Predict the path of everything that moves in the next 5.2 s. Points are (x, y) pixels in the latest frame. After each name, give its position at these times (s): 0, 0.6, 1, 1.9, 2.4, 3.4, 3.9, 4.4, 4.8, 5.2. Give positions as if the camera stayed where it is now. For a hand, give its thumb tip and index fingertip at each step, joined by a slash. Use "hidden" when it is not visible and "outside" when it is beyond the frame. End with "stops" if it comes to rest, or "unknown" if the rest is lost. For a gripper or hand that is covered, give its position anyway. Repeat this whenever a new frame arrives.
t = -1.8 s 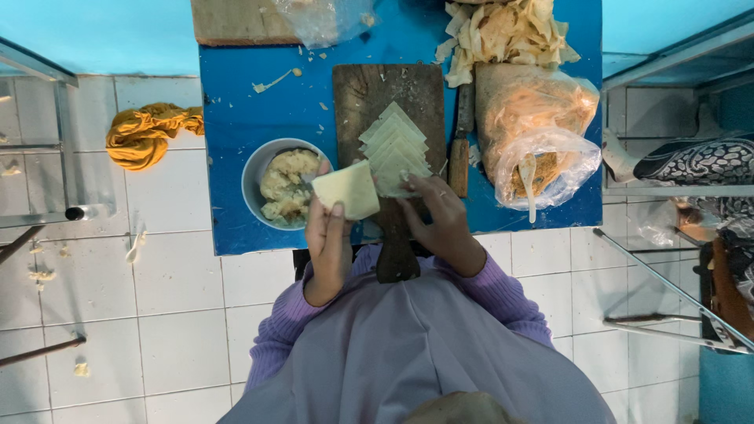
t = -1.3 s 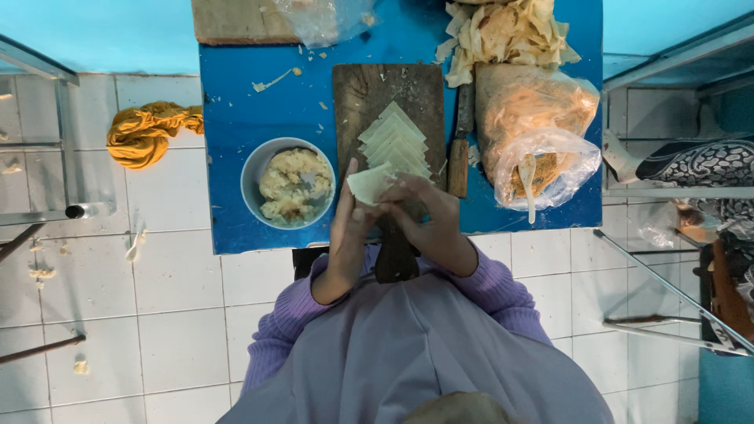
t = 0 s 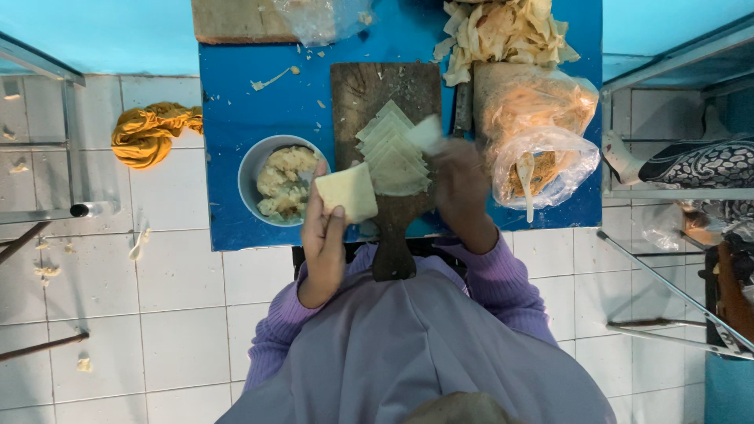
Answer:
stack of square wonton wrappers: (346, 193) (349, 193) (369, 193) (344, 195) (354, 193) (339, 196) (377, 209) (397, 101) (371, 84) (377, 85)
single thin wonton wrapper: (425, 134) (400, 181) (405, 177) hidden hidden hidden hidden hidden hidden hidden
single thin wonton wrapper: hidden hidden hidden hidden hidden (395, 194) (396, 212) stops
left hand: (340, 209)/(320, 164) (343, 208)/(322, 162) (349, 208)/(344, 163) (338, 208)/(316, 165) (343, 209)/(333, 167) (333, 210)/(306, 164) (361, 212)/(342, 173) (292, 205)/(268, 183) (334, 207)/(227, 154) (333, 194)/(261, 164)
right hand: (440, 159)/(439, 152) (413, 215)/(396, 199) (383, 225)/(396, 199) (422, 194)/(417, 184) (407, 221)/(403, 204) (409, 223)/(402, 208) (402, 220)/(424, 173) (405, 103)/(418, 42) (375, 87)/(346, 58) (330, 156)/(295, 147)

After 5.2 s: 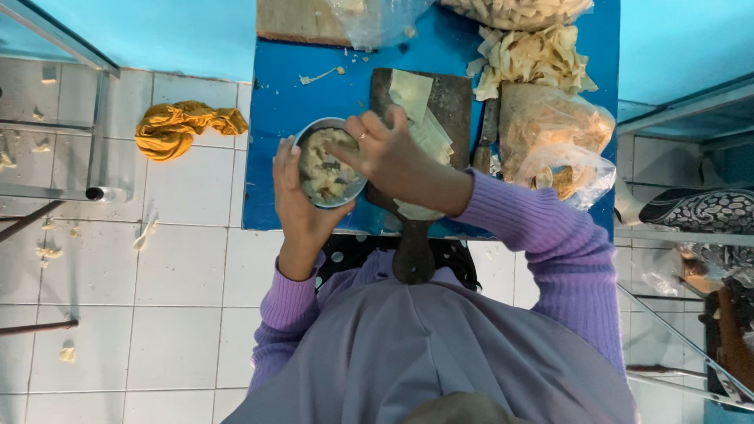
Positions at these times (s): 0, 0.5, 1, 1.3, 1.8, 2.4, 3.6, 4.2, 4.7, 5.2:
left hand: (356, 192)/(296, 151) (356, 194)/(308, 156) (359, 190)/(320, 160) (356, 190)/(316, 160) (353, 192)/(324, 165) (351, 193)/(320, 170) (351, 197)/(314, 173) stops
right hand: (358, 154)/(328, 142) (353, 173)/(345, 160) (362, 169)/(340, 167) (379, 184)/(361, 180) (385, 175)/(361, 167) (366, 184)/(351, 174) (384, 197)/(356, 176) (374, 190)/(349, 171) (379, 204)/(349, 190) (384, 193)/(355, 173)

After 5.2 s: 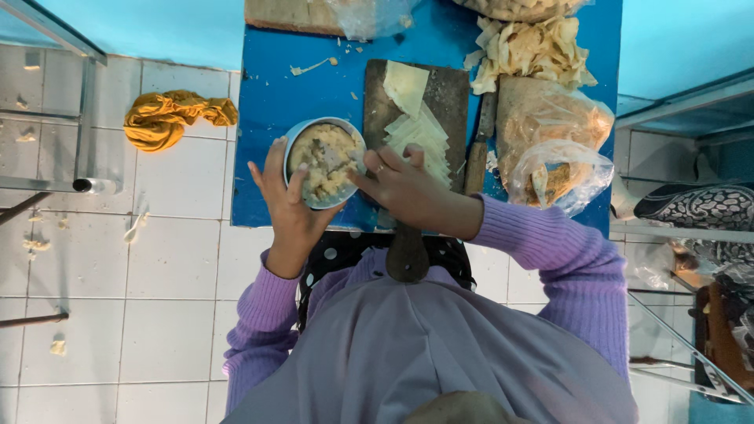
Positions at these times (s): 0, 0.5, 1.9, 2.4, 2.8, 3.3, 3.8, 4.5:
small pale lump of filling: hidden hidden hidden hidden hidden (357, 145) (372, 128) (369, 175)
left hand: (346, 194)/(304, 166) (347, 195)/(308, 169) (347, 195)/(312, 170) (349, 195)/(310, 170) (348, 196)/(313, 171) (348, 194)/(307, 168) (349, 195)/(297, 161) (353, 185)/(356, 182)
right hand: (379, 188)/(348, 168) (380, 201)/(351, 179) (386, 173)/(349, 153) (378, 197)/(356, 189) (395, 175)/(366, 159) (387, 164)/(361, 146) (402, 157)/(378, 126) (392, 206)/(367, 182)

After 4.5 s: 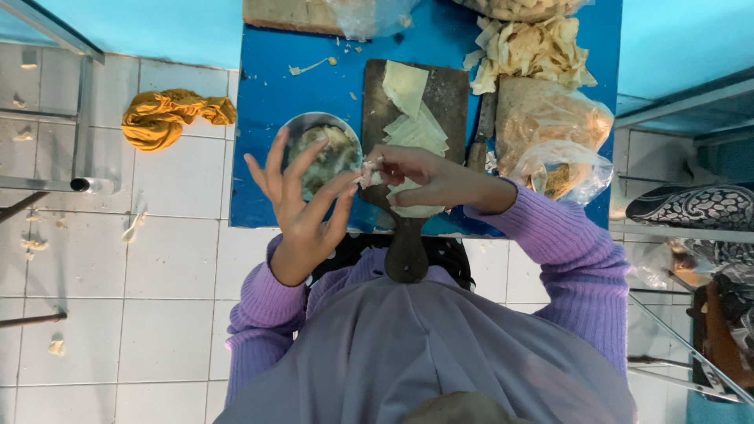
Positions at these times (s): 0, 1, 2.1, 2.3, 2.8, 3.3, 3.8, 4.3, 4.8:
small pale lump of filling: (369, 175) (367, 170) (362, 168) (362, 168) (357, 168) (359, 170) (368, 159) (458, 169) (486, 169)
left hand: (352, 185)/(356, 183) (345, 181)/(351, 177) (342, 179)/(339, 183) (343, 181)/(345, 177) (343, 174)/(337, 177) (343, 180)/(341, 185) (345, 186)/(344, 191) (335, 179)/(334, 169) (334, 191)/(332, 192)
right hand: (391, 206)/(367, 182) (390, 205)/(365, 178) (390, 210)/(358, 174) (389, 210)/(358, 173) (388, 213)/(350, 173) (393, 213)/(354, 179) (402, 206)/(359, 167) (483, 230)/(458, 180) (504, 225)/(488, 176)

